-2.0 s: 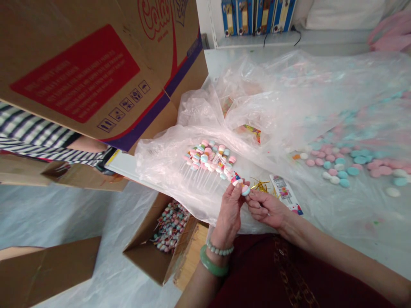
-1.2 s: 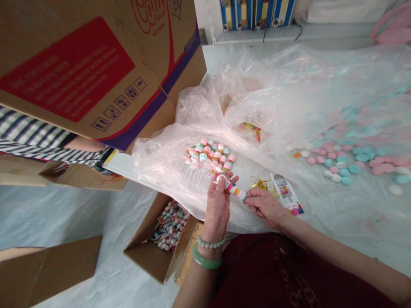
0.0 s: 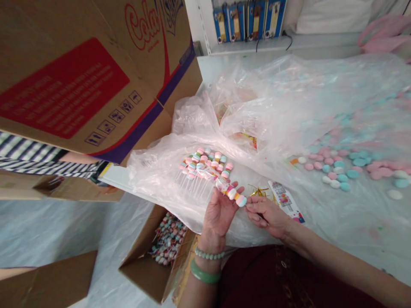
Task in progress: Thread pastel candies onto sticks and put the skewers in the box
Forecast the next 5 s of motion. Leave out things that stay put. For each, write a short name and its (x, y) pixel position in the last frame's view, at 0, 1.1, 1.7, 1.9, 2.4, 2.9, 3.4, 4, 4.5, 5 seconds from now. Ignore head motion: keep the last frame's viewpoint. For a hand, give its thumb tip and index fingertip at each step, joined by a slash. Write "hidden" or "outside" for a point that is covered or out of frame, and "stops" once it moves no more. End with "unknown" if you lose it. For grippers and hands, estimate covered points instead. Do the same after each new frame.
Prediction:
pastel candy skewer: (236, 197) (238, 195) (241, 191) (238, 195) (236, 194) (234, 199) (235, 200) (240, 200) (244, 204) (244, 208)
clear printed candy wrapper: (220, 182) (224, 183) (227, 176) (225, 181) (221, 182) (218, 188) (222, 187) (229, 180) (237, 185) (238, 187)
left hand: (220, 186)/(230, 182) (219, 181)/(227, 179) (243, 191)/(243, 187) (237, 190)/(234, 182) (220, 183)/(228, 176) (215, 181)/(217, 181) (219, 179)/(225, 182) (245, 195)/(244, 187) (253, 200)/(251, 200) (254, 214)/(252, 201)
right hand: (246, 207)/(248, 211) (245, 203)/(249, 210) (247, 201)/(250, 208) (246, 203)/(248, 208) (246, 205)/(247, 209) (245, 206)/(248, 212) (245, 210)/(250, 218) (254, 195)/(251, 200) (245, 202)/(250, 202) (247, 199)/(251, 205)

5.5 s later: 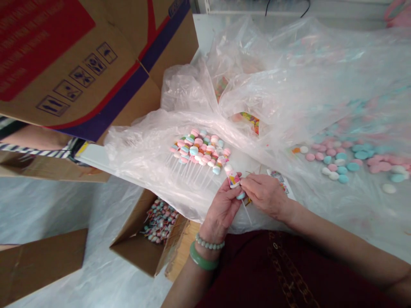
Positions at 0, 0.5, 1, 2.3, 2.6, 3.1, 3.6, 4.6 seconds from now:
pastel candy skewer: (238, 189) (232, 189) (234, 187) (233, 184) (232, 185) (235, 180) (231, 182) (234, 179)
clear printed candy wrapper: (229, 172) (217, 176) (216, 173) (217, 170) (218, 171) (219, 165) (210, 164) (221, 163)
left hand: (245, 189)/(241, 175) (232, 190)/(233, 171) (214, 167)/(221, 166) (218, 169)/(225, 169) (215, 168)/(225, 166) (225, 171)/(234, 170) (210, 157)/(218, 162) (216, 159)/(226, 160)
right hand: (246, 188)/(245, 192) (243, 197)/(241, 204) (245, 196)/(248, 204) (244, 193)/(243, 197) (242, 195)/(245, 201) (245, 189)/(246, 196) (242, 191)/(244, 196) (243, 192)/(245, 196)

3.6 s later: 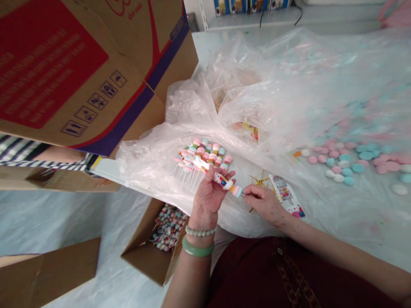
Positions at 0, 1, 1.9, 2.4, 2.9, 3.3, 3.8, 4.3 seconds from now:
pastel candy skewer: (233, 188) (235, 186) (231, 208) (219, 211) (218, 205) (220, 195) (227, 195) (221, 198)
clear printed candy wrapper: (211, 172) (222, 171) (202, 191) (192, 193) (194, 186) (199, 182) (207, 182) (200, 187)
left hand: (211, 165)/(220, 169) (217, 166)/(227, 167) (192, 181)/(213, 187) (191, 189)/(203, 188) (196, 180)/(198, 176) (200, 178)/(209, 174) (213, 179)/(215, 176) (200, 196)/(209, 174)
right hand: (245, 197)/(246, 202) (245, 198)/(247, 202) (246, 217)/(252, 226) (237, 221)/(242, 232) (239, 214)/(239, 220) (238, 205)/(240, 213) (240, 207)/(244, 210) (239, 207)/(244, 209)

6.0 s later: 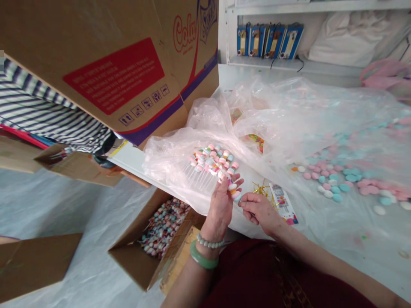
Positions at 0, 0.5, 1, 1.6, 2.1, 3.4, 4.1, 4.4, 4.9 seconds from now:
pastel candy skewer: (233, 190) (238, 195) (243, 196) (244, 195) (237, 188) (243, 193) (244, 190) (245, 188) (238, 188)
clear printed candy wrapper: (223, 174) (236, 176) (246, 175) (248, 175) (236, 170) (228, 174) (229, 175) (230, 173) (226, 176)
left hand: (225, 176)/(231, 174) (245, 191)/(245, 183) (252, 190)/(246, 181) (249, 190)/(244, 178) (239, 182)/(236, 175) (232, 174)/(235, 173) (236, 175)/(239, 176) (240, 174)/(243, 174) (229, 173)/(231, 172)
right hand: (240, 204)/(243, 209) (251, 185)/(249, 187) (249, 185)/(251, 192) (247, 187)/(251, 193) (246, 187)/(250, 193) (240, 191)/(244, 198) (242, 186)/(244, 192) (244, 182)/(245, 187) (248, 196)/(249, 200)

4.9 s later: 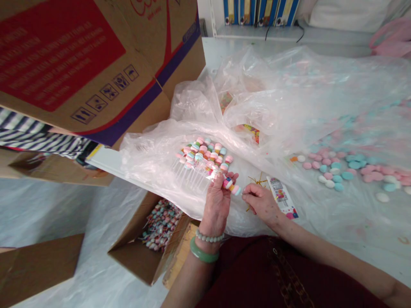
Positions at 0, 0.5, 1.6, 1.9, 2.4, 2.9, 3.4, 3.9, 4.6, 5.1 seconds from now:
pastel candy skewer: (232, 187) (230, 183) (227, 181) (227, 181) (228, 181) (225, 178) (220, 188) (225, 214) (243, 234) (218, 216)
clear printed candy wrapper: (217, 175) (215, 173) (216, 172) (217, 173) (220, 172) (216, 172) (213, 183) (217, 206) (237, 227) (210, 208)
left hand: (220, 172)/(223, 170) (220, 173)/(218, 166) (218, 167)/(224, 171) (215, 167)/(221, 169) (221, 168)/(227, 171) (223, 168)/(227, 172) (204, 172)/(211, 173) (213, 203)/(223, 199) (227, 241)/(235, 229) (199, 197)/(207, 195)
right hand: (243, 196)/(245, 200) (240, 190)/(244, 194) (235, 189)/(239, 194) (238, 189)/(234, 187) (236, 188)/(229, 185) (234, 189)/(234, 195) (236, 204)/(240, 209) (240, 231)/(242, 238) (257, 254)/(258, 262) (235, 235)/(235, 236)

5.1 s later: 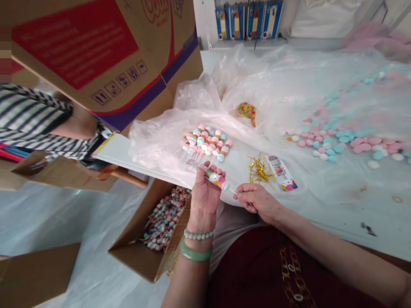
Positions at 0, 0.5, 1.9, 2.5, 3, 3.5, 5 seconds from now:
pastel candy skewer: (220, 181) (201, 171) (239, 165) (235, 155) (232, 156) (243, 157) (229, 166)
clear printed candy wrapper: (213, 175) (194, 166) (232, 159) (234, 151) (230, 152) (241, 152) (224, 164)
left hand: (202, 166)/(209, 164) (194, 167)/(204, 164) (228, 145)/(230, 146) (235, 163)/(233, 166) (234, 173)/(234, 173) (253, 181)/(250, 175) (242, 168)/(245, 167)
right hand: (237, 197)/(237, 200) (212, 185)/(214, 190) (254, 183)/(253, 187) (251, 175)/(251, 181) (247, 179)/(247, 183) (254, 172)/(253, 178) (245, 180)/(240, 178)

